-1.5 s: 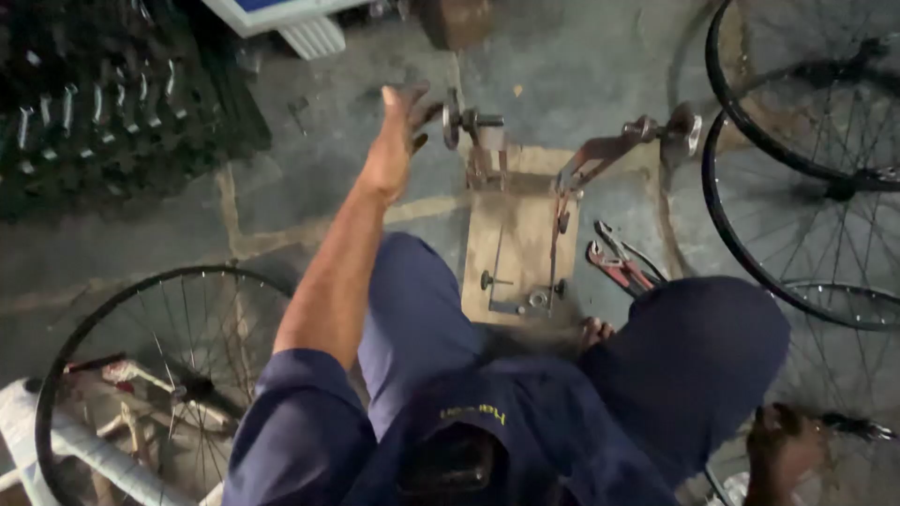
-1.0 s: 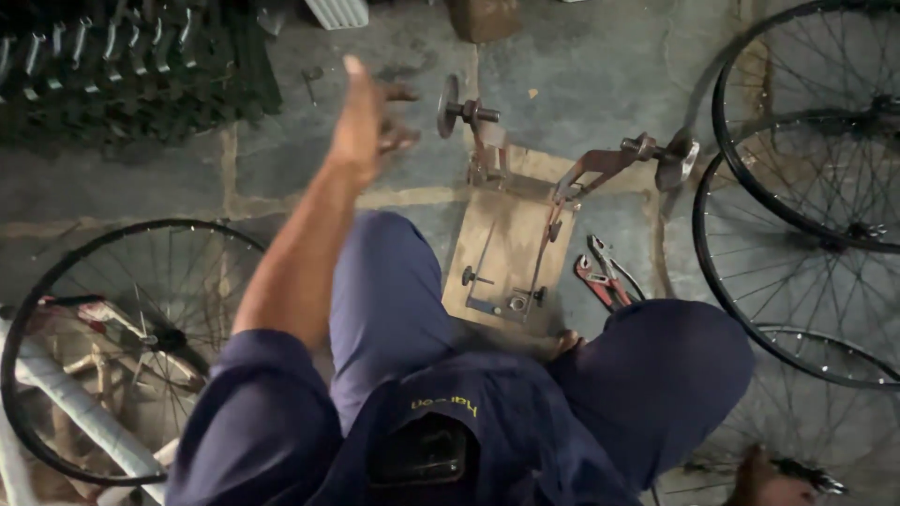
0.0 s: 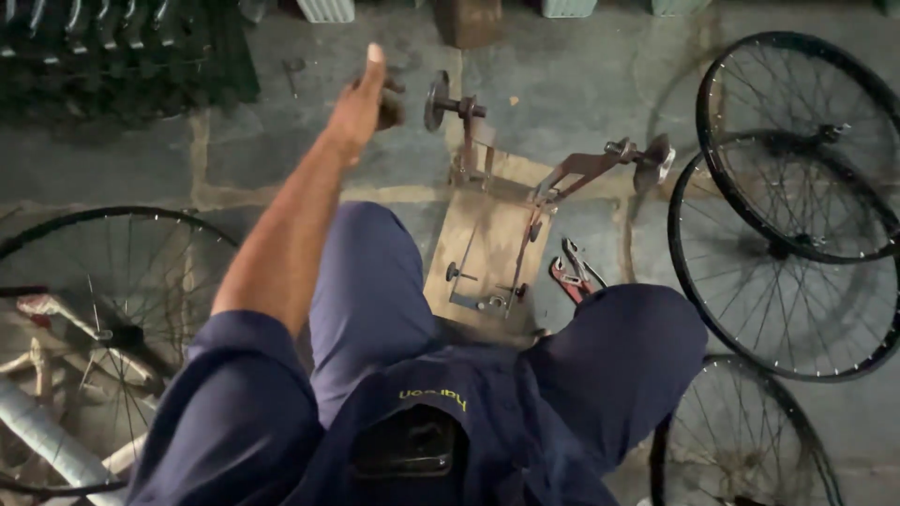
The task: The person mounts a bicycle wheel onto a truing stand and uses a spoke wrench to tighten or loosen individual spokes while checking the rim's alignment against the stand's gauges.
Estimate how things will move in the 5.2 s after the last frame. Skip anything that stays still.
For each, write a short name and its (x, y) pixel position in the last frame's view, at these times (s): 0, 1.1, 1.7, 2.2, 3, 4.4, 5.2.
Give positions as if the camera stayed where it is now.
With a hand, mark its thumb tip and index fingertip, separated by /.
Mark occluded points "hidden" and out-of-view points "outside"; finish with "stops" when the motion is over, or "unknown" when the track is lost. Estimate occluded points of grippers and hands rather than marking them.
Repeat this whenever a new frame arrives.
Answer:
black spoked bicycle wheel: (742, 485) outside (700, 117) (657, 113) outside (584, 125) (568, 124)
left hand: (371, 55)/(399, 94) (438, 144)/(436, 141) (519, 190)/(520, 197) (525, 189)/(514, 186) outside (464, 159)/(431, 89) (499, 110)/(464, 59)
right hand: (796, 400)/(783, 402) outside (720, 128)/(694, 128) (663, 125)/(656, 128) outside (598, 138)/(591, 143) (577, 143)/(570, 148)

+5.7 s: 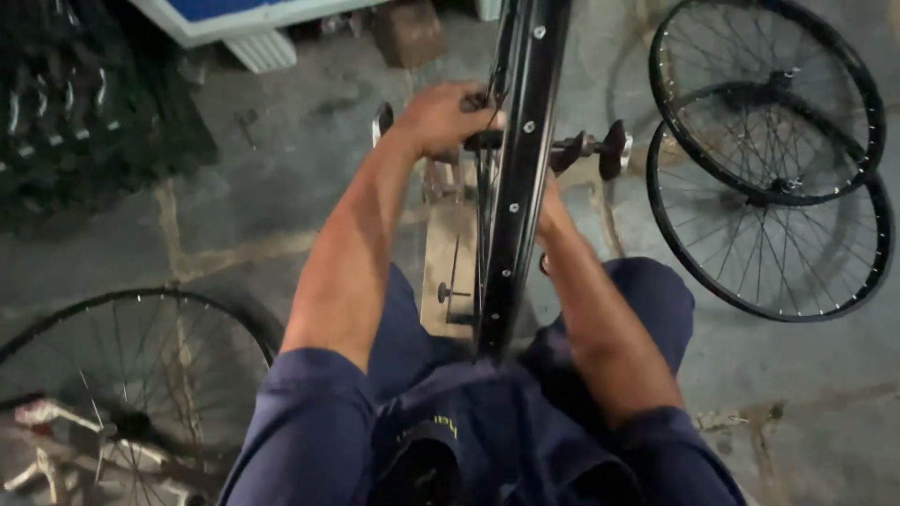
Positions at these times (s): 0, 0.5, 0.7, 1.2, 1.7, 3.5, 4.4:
truing stand metal clamp knob: (382, 126) (382, 126) (382, 126) (382, 126) (382, 126) hidden (413, 92)
truing stand metal clamp knob: (615, 149) (615, 149) (615, 149) (602, 152) (594, 153) hidden hidden
left hand: (500, 121)/(487, 103) (487, 120)/(481, 102) (493, 116)/(478, 99) (490, 121)/(476, 101) (489, 122)/(475, 103) (427, 116)/(404, 104) (443, 100)/(417, 85)
right hand: (513, 165)/(504, 158) (768, 104)/(728, 99) (707, 121)/(674, 109) (689, 113)/(634, 120) (678, 117)/(631, 123) (573, 124)/(606, 110) (611, 86)/(606, 99)

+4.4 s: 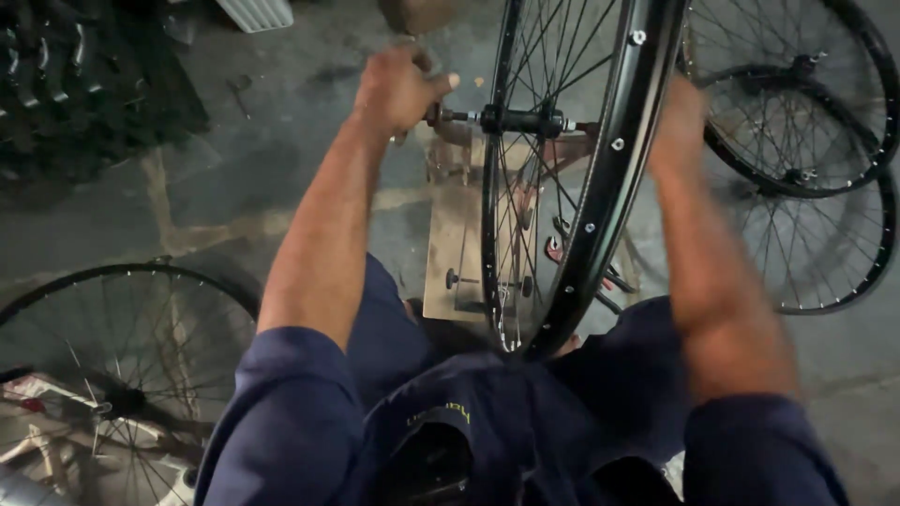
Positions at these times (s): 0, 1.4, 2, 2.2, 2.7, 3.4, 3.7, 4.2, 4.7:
left hand: (452, 81)/(425, 63) (458, 84)/(430, 68) (452, 85)/(424, 72) (452, 82)/(423, 68) (456, 93)/(451, 67) (456, 110)/(450, 81) (460, 101)/(448, 79) (451, 110)/(440, 78) (463, 117)/(455, 72)
right hand: (632, 82)/(623, 94) (601, 103)/(624, 118) (604, 89)/(627, 92) (628, 72)/(625, 75) (573, 136)/(582, 105) (573, 141)/(593, 90) (568, 150)/(594, 94) (557, 149)/(576, 95) (567, 136)/(574, 91)

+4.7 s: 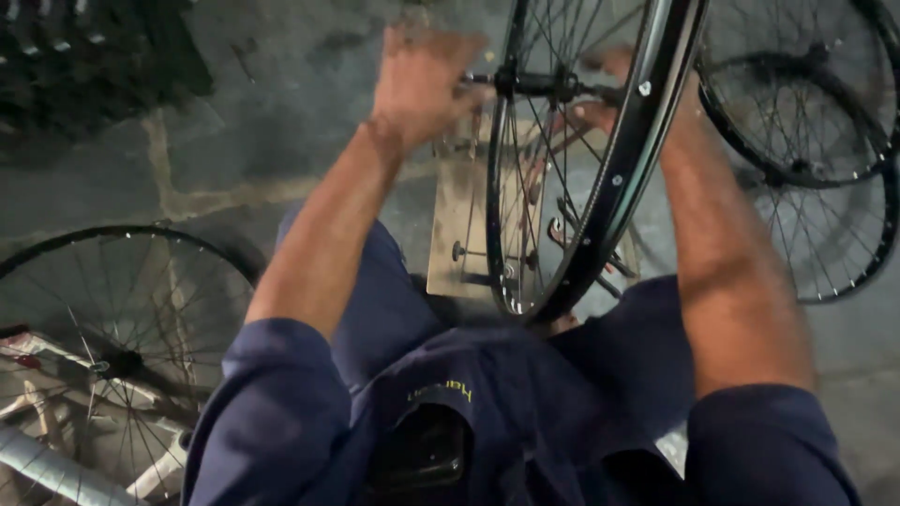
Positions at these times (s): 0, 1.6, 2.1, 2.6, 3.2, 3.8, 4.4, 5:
black spoked bicycle wheel: (541, 86) (561, 131) (537, 124) (512, 120) (526, 118) (561, 127) stops
red and black handled pliers: (565, 236) (565, 236) (565, 236) (649, 275) (767, 331) (461, 207) (467, 184) (467, 180)
silver metal pliers: (568, 211) (568, 211) (568, 211) (662, 246) (801, 297) (880, 309) (615, 260) (598, 254)
left hand: (484, 90)/(477, 40) (470, 267)/(489, 234) (541, 353)/(499, 241) (526, 312)/(489, 213) (554, 344)/(541, 305) (506, 300)/(487, 242) (487, 240)/(480, 213) (487, 231)/(480, 195)

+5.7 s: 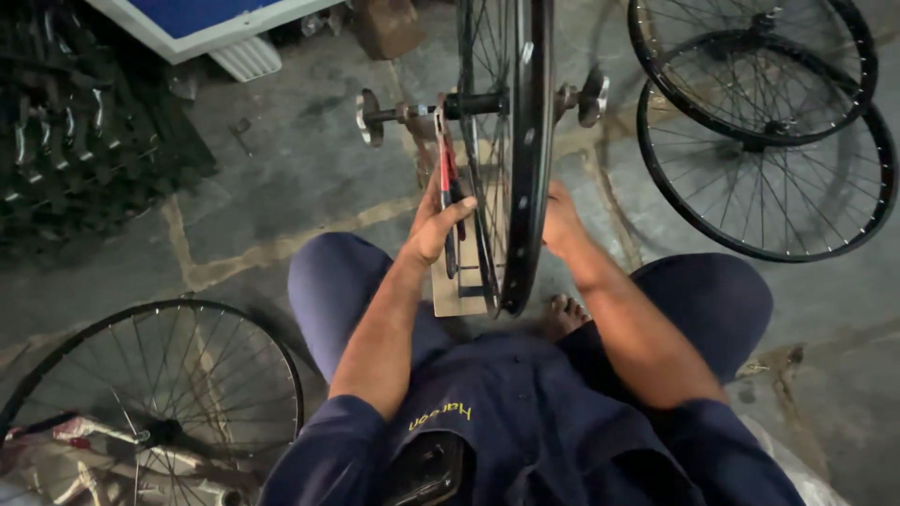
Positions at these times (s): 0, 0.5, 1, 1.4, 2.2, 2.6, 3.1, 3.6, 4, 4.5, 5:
black spoked bicycle wheel: (495, 104) (495, 104) (495, 104) (495, 104) (495, 104) (494, 69) (483, 61) (474, 66) (510, 117) (525, 193) (558, 184)
red and black handled pliers: (447, 180) (445, 180) (440, 180) (441, 178) (432, 185) (730, 388) (811, 311) hidden hidden hidden hidden
silver metal pliers: hidden hidden hidden hidden (627, 195) (768, 355) (838, 326) hidden hidden hidden hidden
left hand: (471, 205)/(451, 156) (467, 208)/(445, 159) (462, 210)/(447, 162) (463, 208)/(446, 160) (476, 247)/(429, 175) (605, 185)/(513, 70) (490, 287)/(485, 267) (486, 287)/(481, 277) (474, 286)/(477, 266) (539, 344)/(527, 235) (506, 313)/(501, 297)
right hand: (520, 193)/(513, 196) (511, 190)/(508, 192) (532, 188)/(523, 196) (520, 186)/(510, 184) (576, 237)/(580, 207) (781, 291)/(801, 252) (829, 283)/(830, 285) (650, 355)/(640, 349) (641, 305)/(642, 298) (612, 240)/(621, 226) (522, 258)/(525, 244)

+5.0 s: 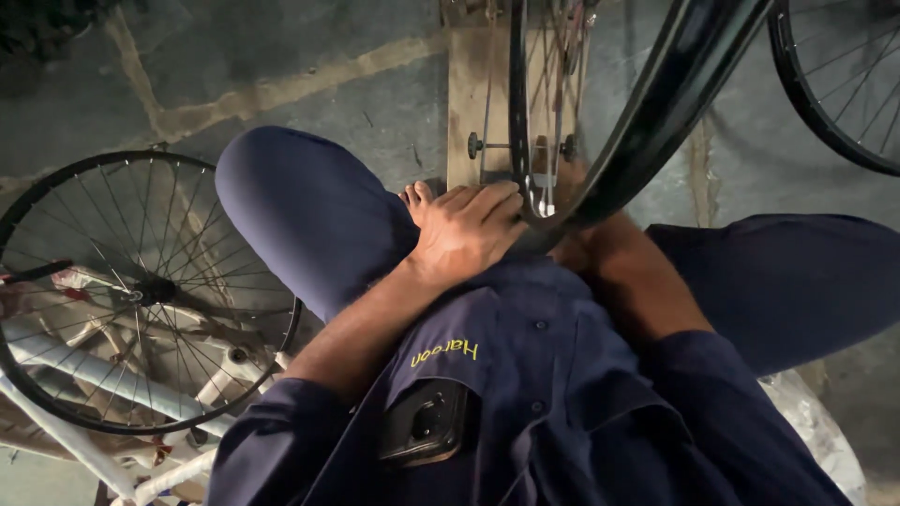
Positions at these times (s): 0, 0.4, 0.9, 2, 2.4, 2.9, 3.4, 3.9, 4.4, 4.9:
black spoked bicycle wheel: (619, 63) (624, 42) (615, 26) (621, 37) (612, 43) (630, 22) (620, 18) (618, 34) (606, 37) (609, 36)
small round metal spoke wrench: hidden hidden (579, 136) (543, 141) (535, 141) (543, 147) (550, 153) (550, 167) (544, 180) (506, 104)
left hand: (517, 225)/(514, 206) (506, 173)/(507, 145) (515, 90)/(526, 68) (538, 101)/(543, 86) (537, 101)/(539, 88) (542, 142)/(536, 113) (559, 163)/(539, 135) (551, 180)/(569, 145) (534, 185)/(568, 158) (521, 109)/(524, 87)
right hand: (534, 149)/(540, 131) (549, 169)/(552, 154) (591, 134)/(584, 116) (550, 130)/(554, 121) (534, 138)/(536, 133) (539, 186)/(554, 165) (538, 202)/(549, 189) (550, 214)/(557, 198) (550, 219)/(561, 201) (558, 207)/(571, 189)

